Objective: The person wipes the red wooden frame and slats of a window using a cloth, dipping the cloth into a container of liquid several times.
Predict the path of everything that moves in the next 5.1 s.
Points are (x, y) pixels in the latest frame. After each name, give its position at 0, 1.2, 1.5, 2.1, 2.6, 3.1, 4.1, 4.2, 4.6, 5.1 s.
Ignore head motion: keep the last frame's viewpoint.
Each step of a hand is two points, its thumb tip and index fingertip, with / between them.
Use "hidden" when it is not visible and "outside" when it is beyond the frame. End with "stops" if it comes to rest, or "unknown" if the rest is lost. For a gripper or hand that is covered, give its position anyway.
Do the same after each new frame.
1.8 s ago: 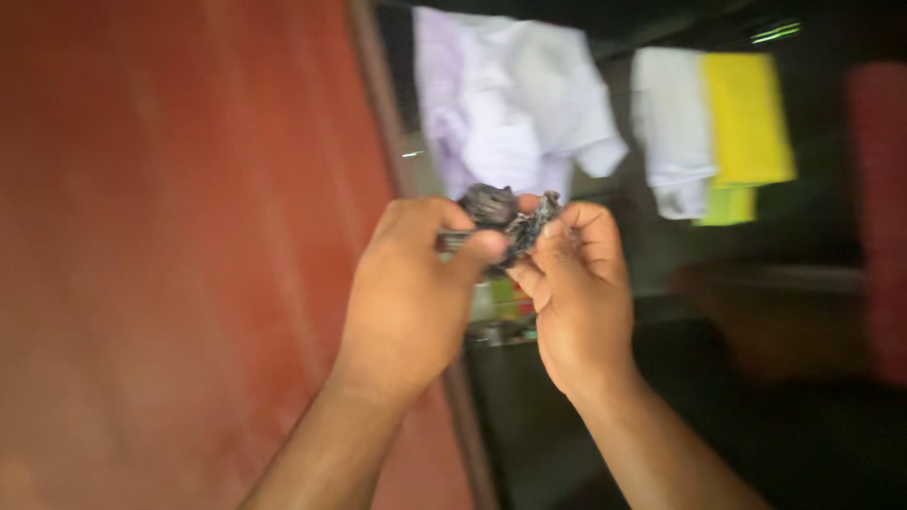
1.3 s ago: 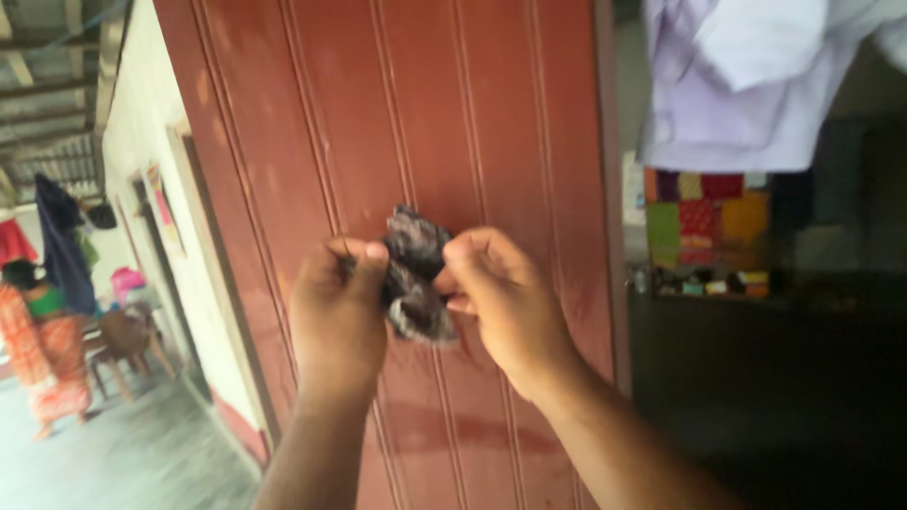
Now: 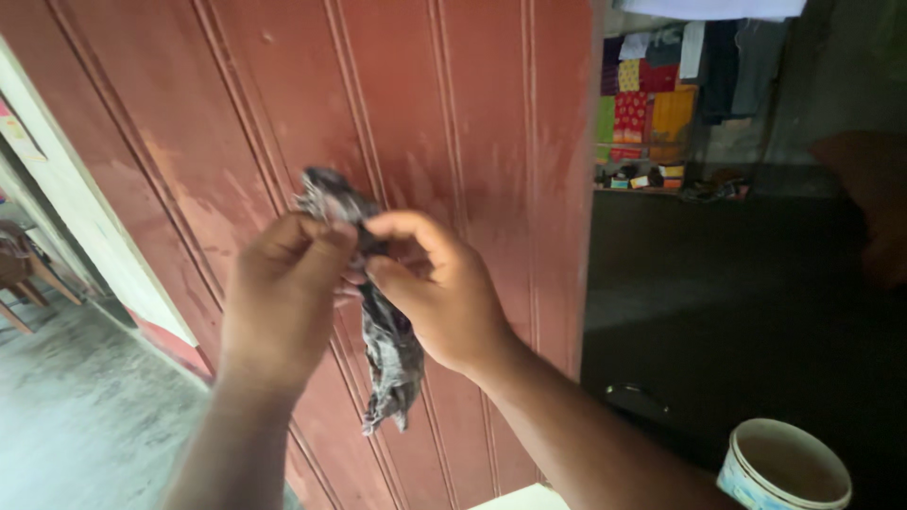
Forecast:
grey patterned cloth: (371, 297) (323, 349) (256, 317) (282, 327) (281, 343) (254, 339) (254, 372) (256, 370) (221, 343) (210, 315)
red wooden window shutter: (383, 184) (383, 184) (393, 183) (358, 202) (353, 211) (345, 212) (368, 204) (368, 201) (374, 186) (382, 157)
left hand: (339, 226)/(351, 242) (130, 272)/(136, 260) (151, 261)/(227, 268) (126, 241)/(203, 266) (180, 268)/(152, 255) (178, 280)/(117, 243) (193, 294)/(115, 257) (200, 296)/(114, 259) (186, 292)/(116, 256) (181, 307)/(166, 277)
right hand: (371, 269)/(363, 230) (359, 262)/(317, 272) (268, 230)/(258, 218) (224, 241)/(203, 200) (195, 274)/(166, 241) (181, 253)/(151, 211) (178, 295)/(148, 270) (171, 288)/(144, 265) (144, 246)/(95, 214) (126, 209)/(86, 185)

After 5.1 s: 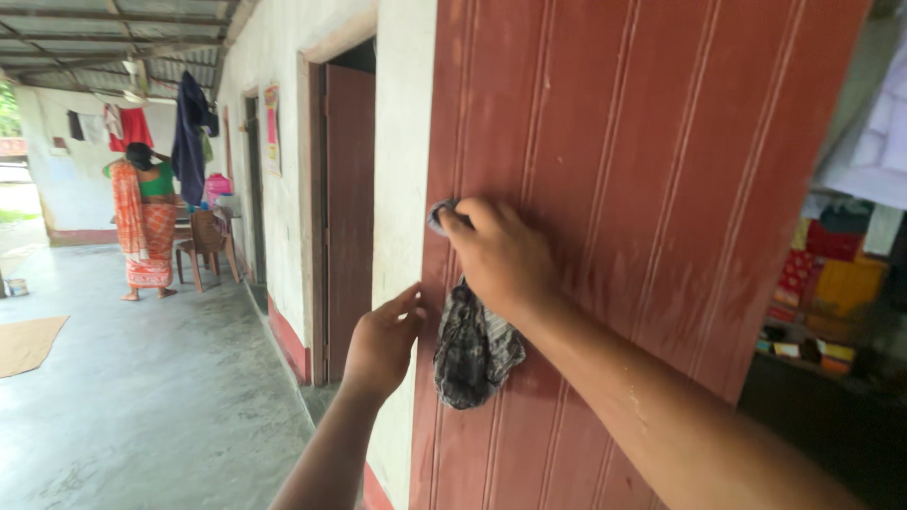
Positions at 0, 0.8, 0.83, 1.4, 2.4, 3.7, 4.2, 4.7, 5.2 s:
grey patterned cloth: (468, 326) (448, 331) (449, 339) (444, 341) (455, 367) (516, 338) (525, 352) (537, 371) (568, 391)
red wooden window shutter: (609, 255) (611, 275) (610, 282) (592, 278) (581, 291) (586, 290) (586, 290) (585, 284) (587, 278)
left hand: (422, 311)/(416, 286) (419, 303)/(430, 309) (419, 303)/(430, 310) (413, 306)/(425, 311) (413, 307)/(420, 307) (411, 305)/(415, 310) (408, 304)/(416, 314) (422, 308)/(391, 292) (507, 363)/(527, 316)
right hand: (456, 237)/(442, 216) (441, 242)/(434, 219) (441, 252)/(433, 228) (429, 257)/(422, 228) (441, 292)/(436, 258) (532, 257)/(507, 227) (531, 268)/(513, 243) (537, 281)/(530, 265) (566, 302)/(552, 280)

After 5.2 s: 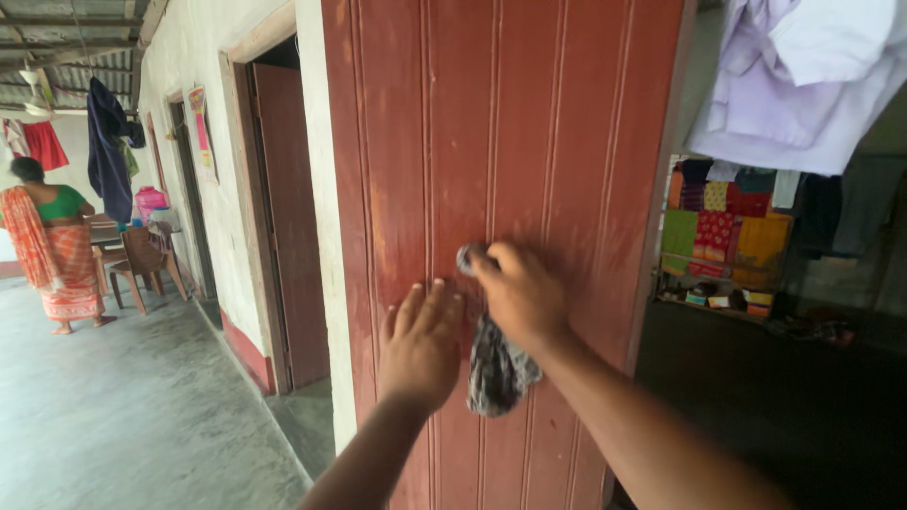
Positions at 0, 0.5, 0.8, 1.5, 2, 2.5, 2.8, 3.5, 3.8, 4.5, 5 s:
grey patterned cloth: (493, 348) (517, 355) (491, 291) (487, 327) (525, 324) (537, 317) (535, 319) (537, 327) (540, 321) (559, 325) (583, 321)
red wooden window shutter: (499, 248) (491, 250) (495, 239) (495, 243) (485, 248) (477, 237) (488, 240) (478, 240) (461, 254) (471, 241) (478, 249)
left hand: (442, 334)/(455, 289) (470, 335)/(463, 289) (468, 337)/(457, 287) (456, 335)/(455, 285) (466, 326)/(464, 286) (483, 288)/(473, 245) (497, 309)/(485, 267) (495, 294)/(478, 244) (506, 293)/(496, 250) (513, 290)/(507, 248) (547, 282)/(522, 247)
right hand: (485, 272)/(471, 253) (510, 279)/(488, 257) (488, 206)/(479, 183) (477, 251)/(459, 226) (513, 242)/(498, 222) (523, 233)/(501, 215) (529, 235)/(516, 212) (522, 249)/(509, 227) (533, 242)/(521, 220) (541, 243)/(534, 235) (583, 241)/(573, 214)

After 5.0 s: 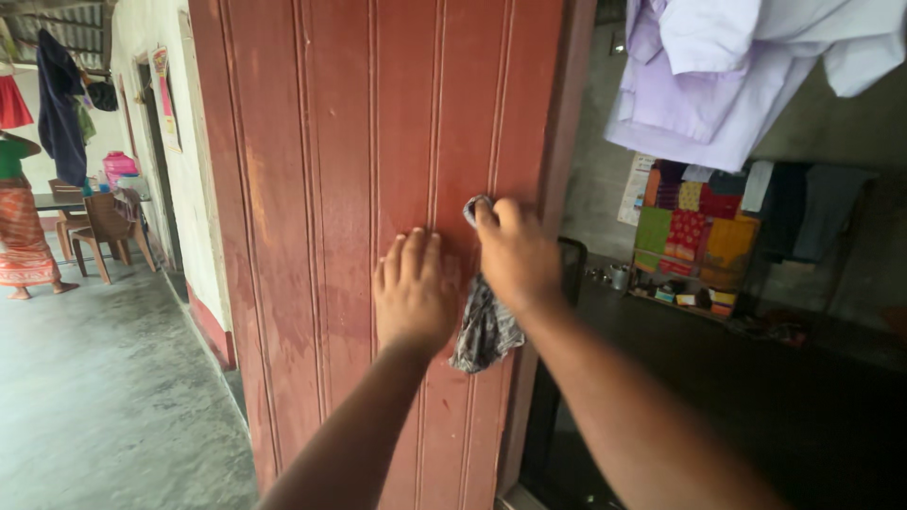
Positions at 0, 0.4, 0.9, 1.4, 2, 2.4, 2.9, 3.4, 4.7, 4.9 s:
grey patterned cloth: (483, 309) (496, 315) (484, 335) (481, 349) (508, 350) (517, 345) (522, 315) (534, 265) (317, 348) (292, 373)
red wooden window shutter: (383, 234) (385, 234) (383, 235) (368, 229) (399, 236) (391, 236) (372, 222) (370, 211) (395, 247) (404, 257)
left hand: (452, 269)/(429, 233) (462, 282)/(445, 230) (465, 281)/(447, 227) (466, 275)/(456, 226) (478, 283)/(464, 234) (476, 290)/(466, 237) (474, 293)/(471, 241) (474, 291)/(471, 238) (305, 325)/(271, 300) (274, 350)/(225, 329)
right hand: (487, 229)/(479, 202) (481, 229)/(484, 223) (483, 252)/(483, 244) (477, 268)/(479, 253) (501, 268)/(500, 246) (514, 266)/(512, 246) (533, 244)/(537, 215) (542, 170)/(546, 147) (306, 293)/(281, 278) (317, 277)/(296, 246)

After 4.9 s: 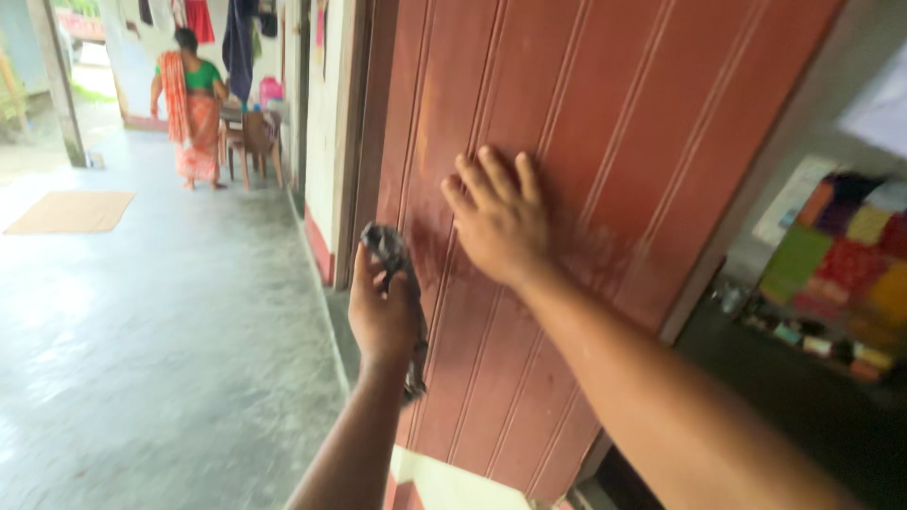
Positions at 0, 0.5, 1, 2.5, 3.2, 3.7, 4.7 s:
grey patterned cloth: (410, 305) (406, 283) (398, 283) (387, 286) (385, 330) (390, 332) (413, 323)
red wooden window shutter: (546, 220) (528, 255) (540, 249) (538, 246) (523, 258) (522, 261) (529, 259)
left hand: (399, 279)/(362, 248) (415, 269)/(386, 225) (396, 264)/(379, 229) (383, 261)/(393, 227) (387, 285)/(373, 253) (387, 300)/(370, 274) (420, 312)/(404, 286)

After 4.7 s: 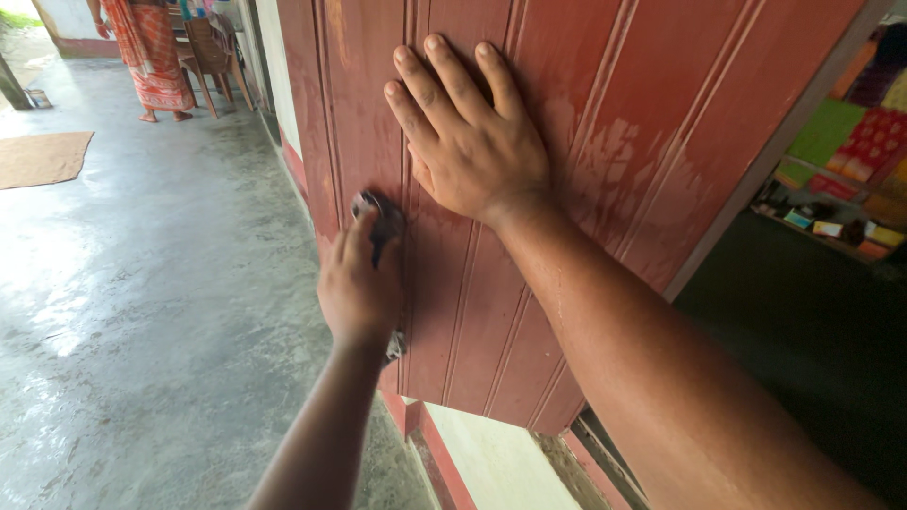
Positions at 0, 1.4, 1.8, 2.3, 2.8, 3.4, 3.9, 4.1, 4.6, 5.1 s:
grey patterned cloth: (385, 255) (410, 282) (422, 253) (441, 209) (455, 195) (463, 224) (454, 231) (462, 237) (476, 257) (449, 189)
red wooden window shutter: (517, 170) (533, 159) (557, 149) (564, 176) (566, 163) (545, 152) (532, 168) (545, 174) (547, 177) (555, 176)
left hand: (392, 242)/(370, 213) (396, 212)/(393, 189) (370, 196)/(350, 184) (406, 118)/(383, 141) (411, 94)/(388, 106) (407, 122)/(382, 89) (422, 151)/(421, 108) (424, 158)/(423, 114) (418, 164)/(419, 117) (406, 151)/(385, 100)
right hand: (415, 131)/(403, 87) (410, 232)/(398, 179) (449, 205)/(446, 166) (444, 123)/(450, 76) (435, 81)/(458, 64) (426, 150)/(435, 116) (439, 132)/(435, 93) (445, 142)/(433, 110) (453, 167)/(454, 139) (408, 68)/(403, 40)

